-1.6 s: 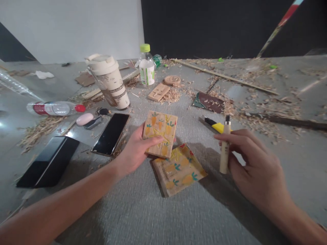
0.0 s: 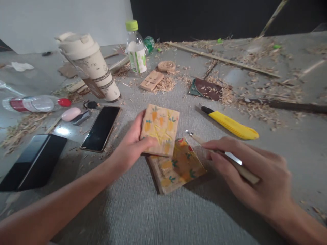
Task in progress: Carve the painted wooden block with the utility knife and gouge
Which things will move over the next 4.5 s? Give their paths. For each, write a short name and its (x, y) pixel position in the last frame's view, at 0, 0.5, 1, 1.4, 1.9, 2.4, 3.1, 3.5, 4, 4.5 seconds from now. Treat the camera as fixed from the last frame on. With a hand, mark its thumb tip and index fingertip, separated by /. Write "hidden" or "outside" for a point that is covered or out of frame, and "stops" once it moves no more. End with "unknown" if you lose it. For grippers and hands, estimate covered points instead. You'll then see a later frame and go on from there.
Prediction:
small carrot-patterned wooden block: (159, 130) (142, 123) (141, 118) stops
large wooden block with carrot and fruit patterns: (179, 167) (179, 167) (178, 167) (177, 157) (182, 169) (180, 159) (179, 158) (178, 156) (172, 142) (172, 143)
wooden-handled gouge: (220, 155) (219, 146) (220, 142) (221, 140) (223, 139) (236, 144) (222, 182) (234, 160) (197, 136) (199, 141)
left hand: (159, 137)/(155, 110) (144, 125)/(147, 108) (177, 209)/(182, 146) (177, 187)/(172, 149) (184, 205)/(167, 164) (174, 185)/(178, 141) (181, 187)/(175, 136) (177, 179)/(174, 134) (172, 165)/(168, 125) (170, 164)/(166, 118)
right hand: (213, 154)/(205, 151) (211, 144)/(205, 142) (215, 141)/(207, 137) (215, 138)/(208, 136) (214, 138)/(207, 135) (243, 135)/(217, 145) (213, 193)/(201, 184) (222, 157)/(209, 157) (198, 149)/(194, 138) (219, 131)/(218, 117)

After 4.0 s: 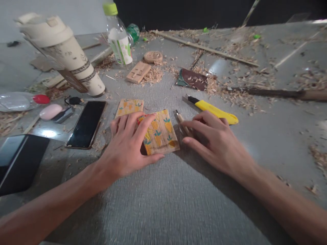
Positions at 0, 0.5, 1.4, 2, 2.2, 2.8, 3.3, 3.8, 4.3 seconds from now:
large wooden block with carrot and fruit patterns: (159, 132) (159, 132) (178, 186) (152, 134) (151, 132) (153, 142) (154, 142) (154, 142) (167, 156)
left hand: (162, 154)/(155, 116) (160, 154)/(152, 108) (174, 207)/(187, 167) (137, 125)/(140, 114) (137, 124)/(141, 117) (140, 128)/(150, 124) (141, 128)/(150, 124) (150, 137)/(150, 124) (157, 158)/(165, 157)
right hand: (184, 136)/(182, 127) (204, 119)/(203, 106) (202, 120)/(202, 113) stops

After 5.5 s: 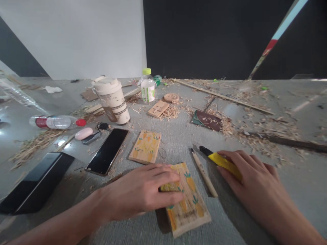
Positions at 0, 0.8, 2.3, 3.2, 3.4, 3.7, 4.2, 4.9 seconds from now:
left hand: (172, 197)/(182, 196) (163, 196)/(183, 197) (169, 212)/(185, 185) (179, 239)/(188, 187) (179, 240)/(188, 187) (179, 239)/(189, 178) (175, 225)/(190, 179) (175, 225)/(189, 177)

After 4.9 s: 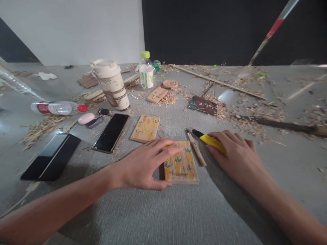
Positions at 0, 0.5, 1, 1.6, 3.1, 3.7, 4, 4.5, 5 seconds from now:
left hand: (171, 186)/(183, 151) (171, 186)/(183, 149) (172, 188)/(182, 147) (168, 184)/(176, 137) stops

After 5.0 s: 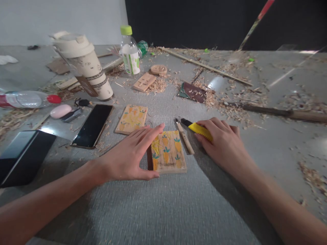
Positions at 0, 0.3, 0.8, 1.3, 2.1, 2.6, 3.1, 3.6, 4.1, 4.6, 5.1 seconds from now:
large wooden block with carrot and fruit patterns: (168, 151) (167, 151) (167, 150) (165, 144) (162, 153) (154, 134) (154, 134) (154, 134) (155, 134) (156, 135) (156, 137)
yellow utility knife: (202, 131) (202, 131) (202, 131) (206, 123) (194, 145) (186, 152) (180, 154) stops
left hand: (157, 175)/(164, 125) (157, 175)/(165, 126) (159, 180)/(167, 125) (161, 173)/(161, 115) (161, 147)/(160, 135) (150, 132)/(149, 124) (149, 132)/(148, 124) (149, 133)/(147, 123) (150, 134)/(148, 127) (151, 134)/(149, 125) (151, 136)/(150, 128)
right hand: (197, 133)/(196, 127) (197, 133)/(197, 127) (197, 133)/(196, 127) (203, 128)/(201, 123) (179, 152)/(180, 155) (182, 152)/(189, 159) (173, 159)/(185, 164) (173, 158)/(184, 164) (174, 156)/(187, 165) stops

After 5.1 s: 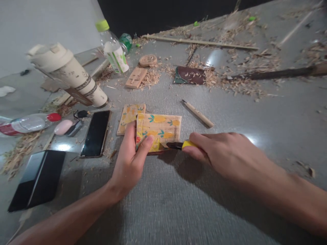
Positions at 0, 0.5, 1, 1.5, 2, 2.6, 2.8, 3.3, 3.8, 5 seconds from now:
large wooden block with carrot and fruit patterns: (158, 133) (159, 132) (160, 132) (162, 134) (171, 153) (168, 142) (167, 142) (167, 139) stops
yellow utility knife: (190, 146) (193, 144) (193, 143) (202, 143) (210, 132) (198, 141) (203, 138) (194, 147) stops
left hand: (153, 133)/(150, 124) (153, 132)/(150, 122) (155, 131)/(152, 122) (158, 131)/(154, 125) (169, 145)/(168, 132) (176, 148)/(166, 132) (176, 150)/(162, 131) (176, 148)/(161, 129) (176, 149)/(163, 129) (171, 149)/(167, 123)
right hand: (184, 149)/(200, 153) (187, 145)/(200, 150) (186, 142)/(202, 151) (189, 149)/(204, 150) (189, 139)/(194, 131) (184, 143)/(189, 141) (188, 145)/(201, 148) (186, 152)/(203, 156) (184, 152)/(201, 156) (185, 148)/(202, 154)

